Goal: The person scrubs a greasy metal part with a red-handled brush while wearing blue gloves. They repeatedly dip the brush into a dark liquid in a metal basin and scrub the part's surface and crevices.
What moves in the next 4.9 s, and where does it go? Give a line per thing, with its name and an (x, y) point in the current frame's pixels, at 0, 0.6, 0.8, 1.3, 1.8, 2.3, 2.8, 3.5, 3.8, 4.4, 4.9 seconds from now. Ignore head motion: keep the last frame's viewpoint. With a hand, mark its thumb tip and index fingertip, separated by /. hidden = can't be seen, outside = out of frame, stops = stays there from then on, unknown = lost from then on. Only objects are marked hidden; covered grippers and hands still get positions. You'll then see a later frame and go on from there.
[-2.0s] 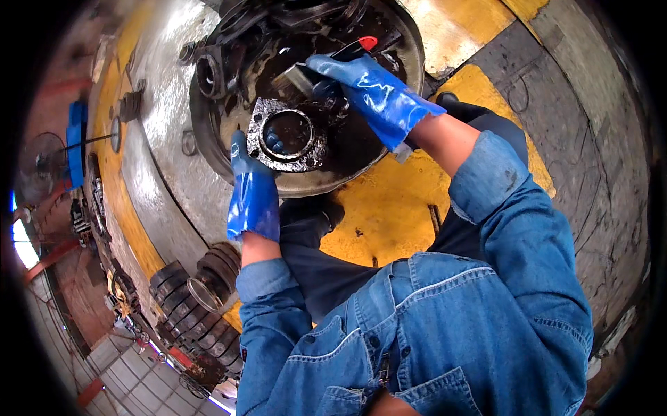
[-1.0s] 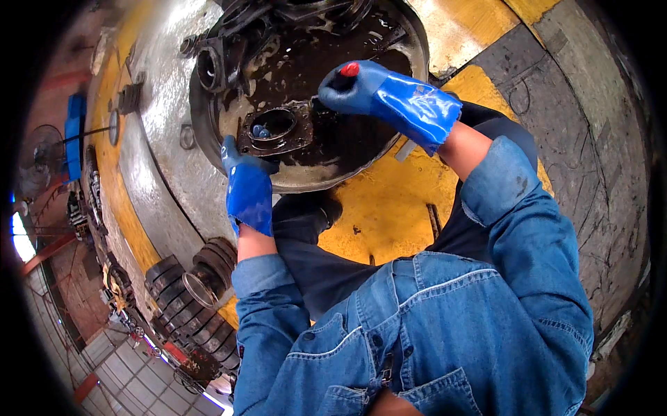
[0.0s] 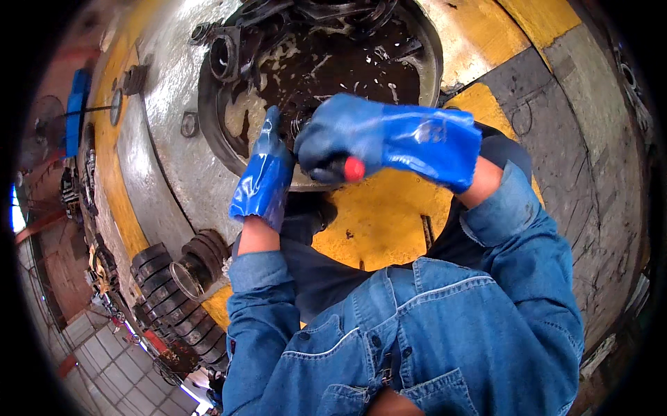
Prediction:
red-tipped black-handled brush: (328, 166) (349, 69) (333, 77) (346, 75) (322, 91) (343, 145) (340, 76) (361, 94) (378, 111) (376, 105) (375, 104)
square metal flange with round collar: (300, 123) (315, 132) (314, 133) (311, 134) (311, 135) (308, 132) (315, 131) (267, 129) (284, 135) (301, 142) (300, 141)
left hand: (273, 115)/(291, 108) (270, 118)/(289, 112) (270, 117)/(289, 113) (266, 119)/(287, 115) (270, 111)/(294, 108) (272, 112)/(284, 108) (289, 119)/(288, 133) (236, 126)/(238, 117) (244, 118)/(256, 115) (273, 128)/(273, 113) (271, 139)/(271, 116)
right hand: (319, 164)/(311, 160) (330, 71)/(336, 76) (326, 76)/(330, 84) (333, 77)/(333, 91) (308, 98)/(311, 93) (344, 154)/(339, 149) (322, 75)/(326, 85) (351, 96)/(360, 92) (369, 112)/(372, 105) (369, 107)/(373, 99) (368, 107)/(372, 99)

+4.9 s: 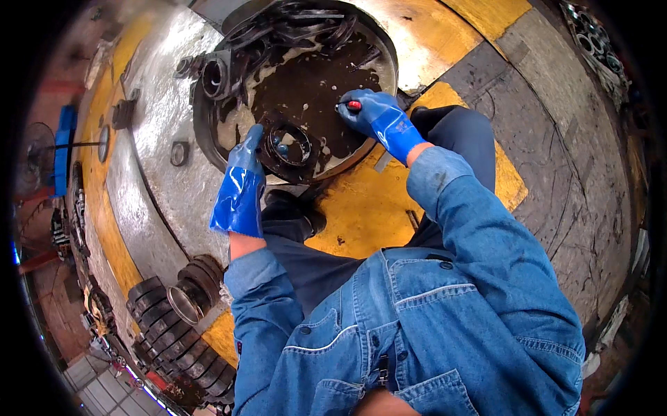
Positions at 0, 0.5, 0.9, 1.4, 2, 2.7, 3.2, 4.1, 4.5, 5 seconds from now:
red-tipped black-handled brush: (348, 106) (348, 105) (349, 106) (348, 105) (347, 106) (349, 106) (350, 106) (357, 108) (360, 112) (362, 115)
square metal flange with round collar: (287, 148) (285, 147) (286, 146) (286, 146) (284, 147) (286, 146) (287, 145) (207, 87) (160, 110) (160, 110)
left hand: (260, 148)/(260, 127) (256, 152)/(257, 130) (255, 152)/(262, 128) (256, 152)/(259, 128) (256, 153)/(257, 130) (259, 144)/(260, 129) (260, 132)/(265, 130) (179, 93)/(178, 89) (231, 85)/(216, 90) (236, 86)/(219, 86)

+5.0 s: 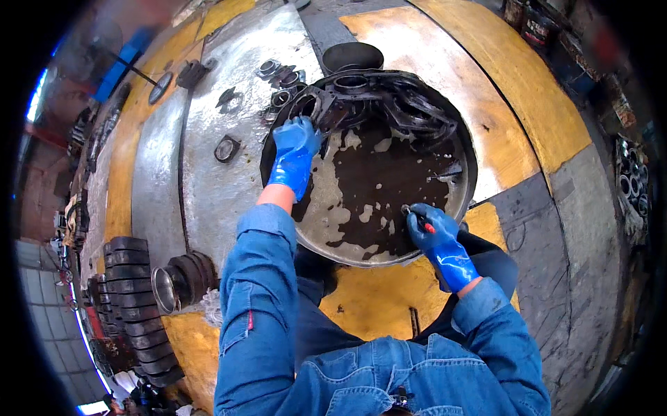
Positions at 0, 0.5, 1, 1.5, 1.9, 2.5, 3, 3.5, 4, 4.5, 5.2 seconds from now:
red-tipped black-handled brush: (420, 220) (412, 208) (376, 225) (382, 208) (376, 212) (377, 209) (371, 219) (388, 216) (388, 208) (376, 207) (375, 212)
dark square metal flange housing: (311, 108) (317, 179) (362, 224) (367, 220) (362, 219) (363, 221) (361, 226) (363, 226) (361, 225) (362, 226) (368, 219)
left hand: (318, 130)/(302, 120) (283, 152)/(294, 168) (350, 189)/(335, 209) (357, 189)/(343, 209) (350, 185)/(336, 205) (354, 184)/(342, 207) (352, 187)/(342, 209) (353, 185)/(344, 199) (356, 161)/(346, 178) (362, 164)/(352, 182) (360, 230)/(341, 226)
right hand: (411, 216)/(411, 208) (404, 205)/(408, 203) (380, 220)/(378, 211) (371, 214)/(367, 213) (369, 219)/(368, 215) (368, 216)/(369, 213) (364, 226)/(365, 217) (373, 222)/(368, 215) (377, 214)/(370, 212) (367, 221)/(367, 216) (368, 223)/(372, 220)

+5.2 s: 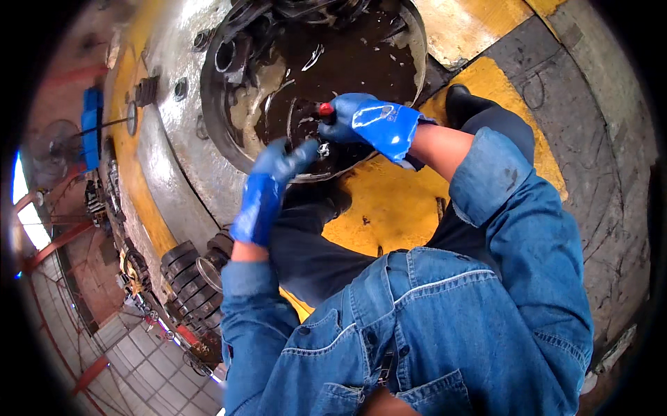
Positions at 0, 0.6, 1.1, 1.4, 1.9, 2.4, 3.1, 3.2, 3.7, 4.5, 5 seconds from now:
red-tipped black-handled brush: (326, 116) (330, 96) (327, 98) (321, 120) (318, 119) (334, 107) (329, 112) (327, 107) (336, 81) (329, 96) (323, 70)
dark square metal flange housing: (306, 130) (308, 119) (308, 134) (308, 143) (309, 148) (314, 141) (311, 137) (309, 138) (297, 123) (301, 117) (313, 128)
left hand: (314, 144)/(301, 147) (297, 118)/(291, 125) (285, 112)/(289, 123) (288, 113)/(296, 129) (290, 113)/(299, 130) (287, 108)/(297, 122) (329, 164)/(304, 147) (332, 165)/(304, 146) (286, 114)/(290, 121) (286, 107)/(287, 114) (284, 110)/(297, 117)
right hand: (322, 131)/(330, 125) (318, 118)/(320, 118) (314, 115)/(318, 119) (314, 122)/(322, 111) (317, 130)/(322, 118) (316, 129)/(325, 125) (327, 130)/(337, 122) (325, 131)/(335, 127) (331, 89)/(343, 83) (316, 110)/(322, 117) (317, 73)/(304, 78)

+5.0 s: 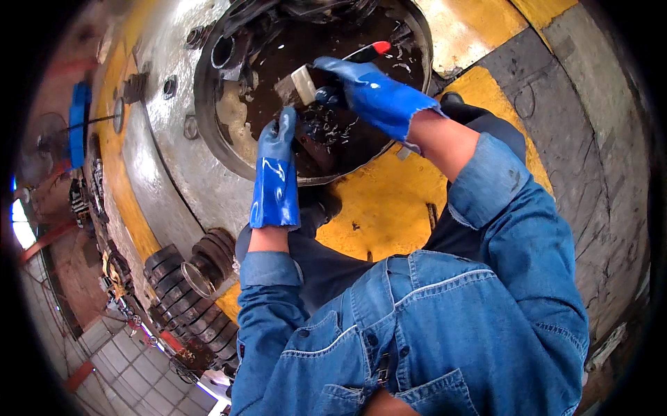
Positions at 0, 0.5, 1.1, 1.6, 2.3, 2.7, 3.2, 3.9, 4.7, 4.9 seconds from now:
red-tipped black-handled brush: (331, 71) (346, 120) (345, 105) (325, 81) (343, 70) (341, 63) (313, 119) (335, 103) (333, 58) (346, 80)
dark square metal flange housing: (313, 130) (303, 134) (303, 132) (313, 136) (317, 132) (294, 122) (297, 130) (296, 126) stops
left hand: (284, 109)/(296, 118) (269, 116)/(286, 118) (276, 127)/(275, 118) (273, 120)/(294, 118) (285, 107)/(300, 123) (256, 106)/(267, 126) (264, 105)/(272, 128) (261, 107)/(278, 125) (255, 115)/(272, 126) (254, 112)/(274, 123)
right hand: (325, 73)/(310, 78) (338, 133)/(351, 134) (335, 118)/(347, 116) (312, 87)/(319, 89) (324, 75)/(333, 76) (324, 67)/(332, 71) (308, 117)/(302, 106) (322, 113)/(327, 116) (324, 59)/(320, 66) (336, 71)/(330, 84)

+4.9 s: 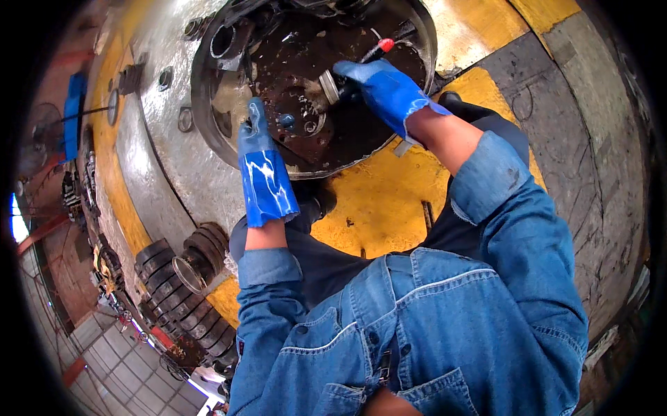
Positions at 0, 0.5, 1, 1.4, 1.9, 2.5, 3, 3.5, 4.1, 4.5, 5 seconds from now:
red-tipped black-handled brush: (349, 73) (340, 62) (336, 83) (326, 95) (350, 60) (321, 76) (355, 59) (325, 140) (314, 104) (348, 90) (335, 57)
dark square metal flange housing: (295, 114) (331, 122) (317, 126) (313, 133) (310, 118) (309, 125) (310, 118) (301, 122) (304, 136) (310, 118) (305, 122)
left hand: (253, 102)/(273, 114) (322, 134)/(319, 109) (313, 136)/(271, 118) (296, 116)/(284, 113) (274, 111)/(277, 102) (268, 119)/(274, 113) (282, 125)/(262, 105) (250, 112)/(279, 100) (260, 115)/(282, 107) (265, 113)/(284, 101) (255, 115)/(263, 107)
right hand: (340, 63)/(333, 75) (323, 74)/(330, 73) (325, 99)/(339, 98) (316, 109)/(327, 107) (333, 68)/(339, 74) (306, 81)/(312, 92) (333, 60)/(343, 66) (321, 148)/(314, 143) (301, 108)/(308, 118) (341, 94)/(353, 94) (320, 64)/(329, 75)

